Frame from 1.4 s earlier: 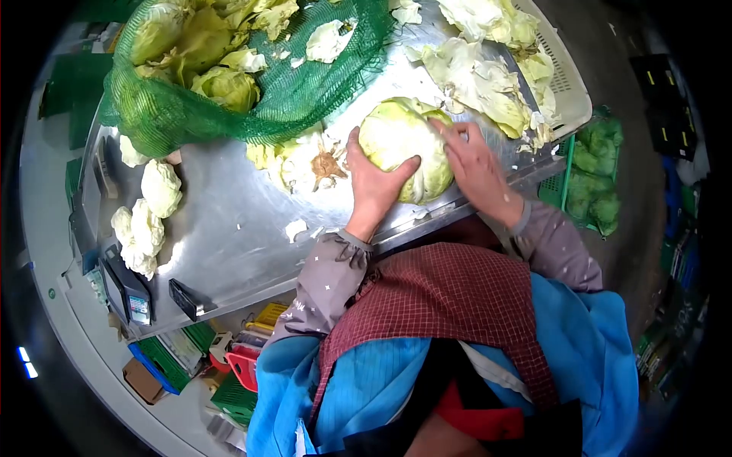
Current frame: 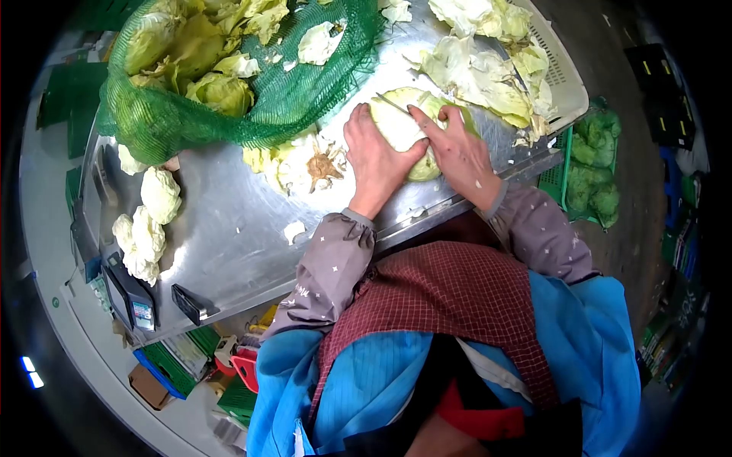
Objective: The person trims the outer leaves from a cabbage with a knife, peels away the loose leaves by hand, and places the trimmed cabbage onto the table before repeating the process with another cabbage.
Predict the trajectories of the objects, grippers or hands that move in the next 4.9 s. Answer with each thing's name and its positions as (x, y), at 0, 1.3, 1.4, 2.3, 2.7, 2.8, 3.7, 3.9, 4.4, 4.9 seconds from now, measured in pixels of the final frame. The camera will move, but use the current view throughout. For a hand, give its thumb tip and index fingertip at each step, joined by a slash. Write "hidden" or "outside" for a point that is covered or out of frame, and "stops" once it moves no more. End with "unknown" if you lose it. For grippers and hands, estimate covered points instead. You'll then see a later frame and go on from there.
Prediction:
small pale cabbage: (409, 133) (407, 140) (404, 137) (407, 120) (404, 121) (405, 120) (389, 138) (370, 167) (378, 145) (392, 142)
curved knife: (409, 113) (423, 56) (441, 75) (375, 60) (416, 96) (417, 96) (429, 55) (393, 97) (400, 107) (394, 140)
left hand: (417, 145)/(364, 106) (395, 161)/(354, 111) (397, 158)/(346, 117) (408, 150)/(352, 114) (410, 149)/(357, 114) (412, 147)/(358, 113) (383, 168)/(335, 145) (369, 181)/(334, 164) (408, 192)/(350, 135) (411, 183)/(345, 139)
right hand: (438, 141)/(415, 111) (434, 85)/(431, 67) (451, 92)/(451, 73) (396, 68)/(377, 59) (441, 112)/(419, 87) (443, 117)/(420, 92) (426, 107)/(423, 88) (399, 151)/(389, 121) (414, 142)/(417, 103) (438, 157)/(404, 136)

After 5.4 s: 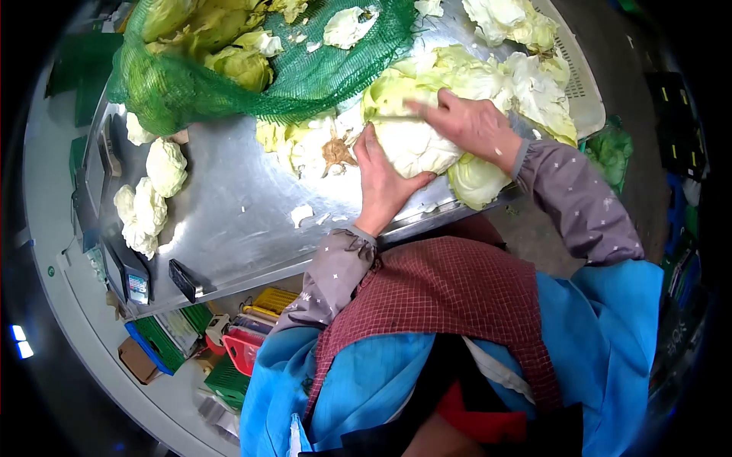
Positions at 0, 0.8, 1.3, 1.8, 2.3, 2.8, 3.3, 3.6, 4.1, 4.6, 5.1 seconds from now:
small pale cabbage: (414, 135) (422, 141) (407, 152) (409, 152) (411, 156) (440, 164) (436, 167) (410, 161) (394, 155) (407, 151) (411, 156)
curved knife: (407, 115) (460, 122) (428, 99) (409, 125) (453, 64) (480, 63) (473, 101) (512, 68) (478, 60) (477, 89) (423, 143)
left hand: (428, 178)/(366, 128) (426, 144)/(389, 98) (403, 177)/(361, 114) (415, 171)/(364, 121) (411, 182)/(360, 129) (432, 163)/(395, 126) (419, 162)/(396, 137) (372, 169)/(367, 144) (336, 162)/(357, 144) (362, 180)/(363, 147) (401, 161)/(391, 154)
right hand: (440, 117)/(410, 97) (451, 161)/(464, 141) (432, 133)/(430, 104) (447, 154)/(424, 120) (442, 94)/(447, 99) (450, 102)/(452, 113) (461, 136)/(468, 133) (497, 98)/(504, 93) (460, 104)/(450, 107) (465, 159)/(452, 111) (461, 173)/(439, 144)

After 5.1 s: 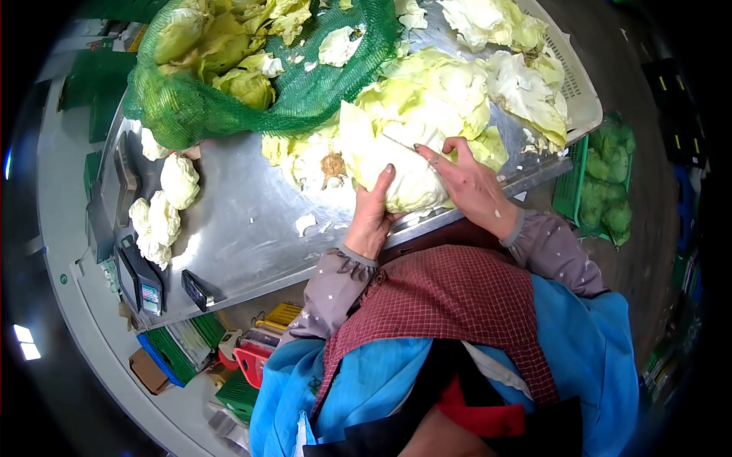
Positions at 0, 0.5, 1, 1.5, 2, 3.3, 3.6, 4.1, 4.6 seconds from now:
small pale cabbage: (403, 162) (401, 162) (411, 165) (396, 173) (394, 188) (417, 195) (414, 208) (418, 221) (402, 218)
curved knife: (409, 147) (407, 140) (452, 85) (475, 84) (402, 182) (430, 137) (478, 74) (414, 198) (551, 59)
left hand: (392, 166)/(385, 162) (389, 163)/(385, 162) (395, 184)/(387, 164) (387, 208)/(360, 165) (377, 201)/(369, 173) (401, 203)/(393, 185) (393, 236)/(381, 190) (398, 236)/(393, 195) (382, 252)/(373, 193)
right hand: (448, 173)/(424, 147) (445, 163)/(416, 140) (449, 116)/(458, 95) (468, 124)/(469, 67) (462, 192)/(421, 184) (439, 181)/(433, 121) (465, 113)/(472, 95) (429, 198)/(434, 174) (498, 79)/(496, 92)

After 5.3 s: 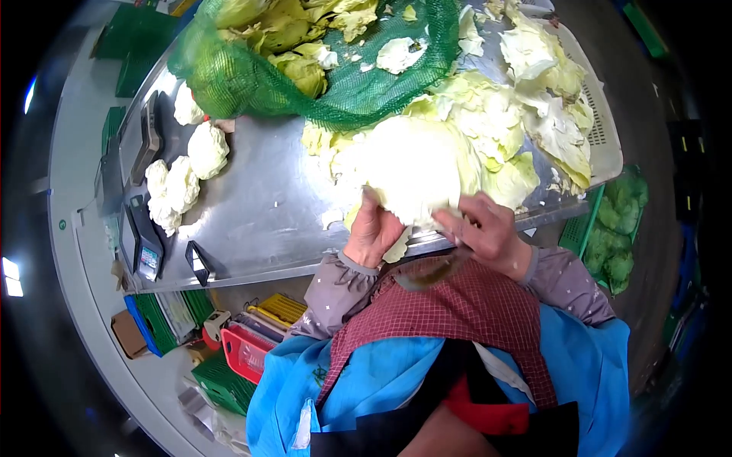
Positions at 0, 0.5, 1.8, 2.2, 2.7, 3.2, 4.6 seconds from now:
small pale cabbage: (414, 171) (412, 193) (337, 203) (205, 179) (157, 173) stops
large yellow-green cabbage: (220, 80) (220, 80) (220, 80) (220, 80) (220, 80) (220, 80) (319, 108)
curved knife: (440, 270) (429, 252) (316, 178) (355, 168) (353, 184) (536, 103) (388, 93)
green mesh bag of cabbages: (318, 55) (318, 55) (318, 55) (318, 55) (318, 55) (310, 19) (311, 29)
pile of loose cabbage leaves: (475, 117) (475, 117) (475, 117) (475, 117) (475, 117) (569, 89) (568, 81)
large pale cabbage leaf: hidden hidden (374, 230) (374, 230) (374, 230) (522, 149) (545, 143)
left hand: (355, 188)/(398, 156) (376, 204)/(402, 177) (274, 216)/(312, 176) (167, 213)/(183, 193) (146, 167)/(149, 161) (306, 76)/(301, 72) (282, 130)/(311, 107)
right hand: (450, 229)/(437, 210) (446, 218)/(442, 203) (334, 216)/(321, 183) (366, 214)/(365, 203) (376, 205)/(362, 185) (538, 127)/(540, 111) (370, 150)/(358, 93)

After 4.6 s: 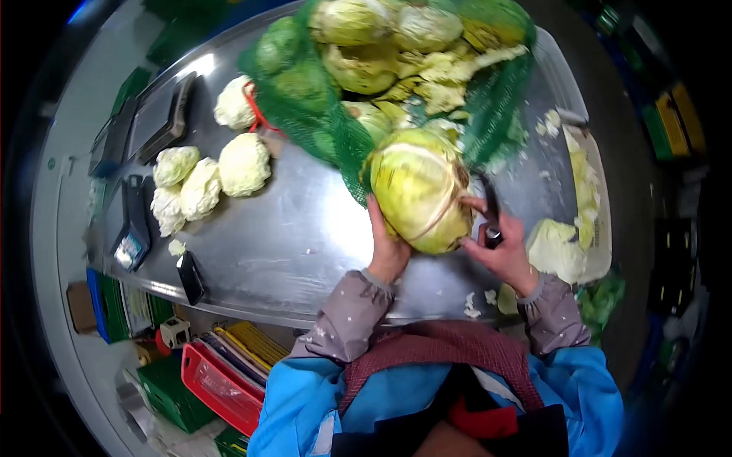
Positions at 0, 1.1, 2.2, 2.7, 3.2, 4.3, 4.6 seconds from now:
large yellow-green cabbage: (420, 190) (501, 251) (519, 237) (519, 232) (506, 219) (531, 244) (491, 245)
curved knife: (491, 206) (534, 252) hidden hidden hidden (540, 207) hidden
left hand: (371, 193)/(396, 177) (508, 264)/(493, 203) (533, 232)/(513, 187) (540, 216)/(511, 178) (532, 187)/(506, 158) (540, 251)/(548, 194) (472, 274)/(461, 216)
right hand: (457, 246)/(466, 195) (531, 274)/(530, 269) (544, 264)/(545, 253) (533, 259)/(539, 244) (528, 247)/(530, 235) (536, 215)/(539, 221) (545, 185)/(543, 193)

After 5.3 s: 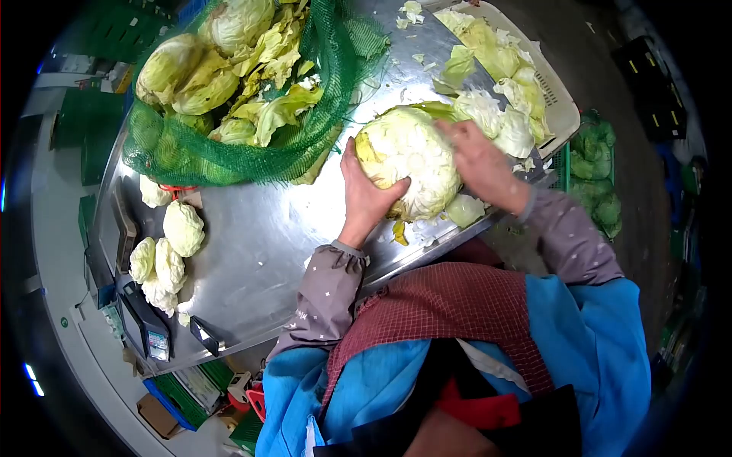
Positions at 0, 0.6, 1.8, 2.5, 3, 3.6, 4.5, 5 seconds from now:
large yellow-green cabbage: (408, 162) (413, 160) (404, 161) (398, 161) (401, 158) (406, 154) (396, 150) (397, 149)
curved knife: hidden (395, 109) (394, 127) (436, 99) (409, 139) (446, 100) (392, 128) (375, 126)
left hand: (405, 181)/(347, 141) (410, 177)/(353, 138) (407, 170)/(346, 138) (384, 174)/(342, 132) (413, 180)/(352, 138) (414, 178)/(354, 136) (405, 169)/(346, 135) (403, 166)/(344, 136)
right hand: (462, 149)/(445, 124) (432, 118)/(397, 100) (427, 142)/(397, 124) (444, 111)/(437, 90) (441, 163)/(420, 140) (447, 130)/(440, 101) (430, 143)/(400, 126) (418, 128)/(381, 122)

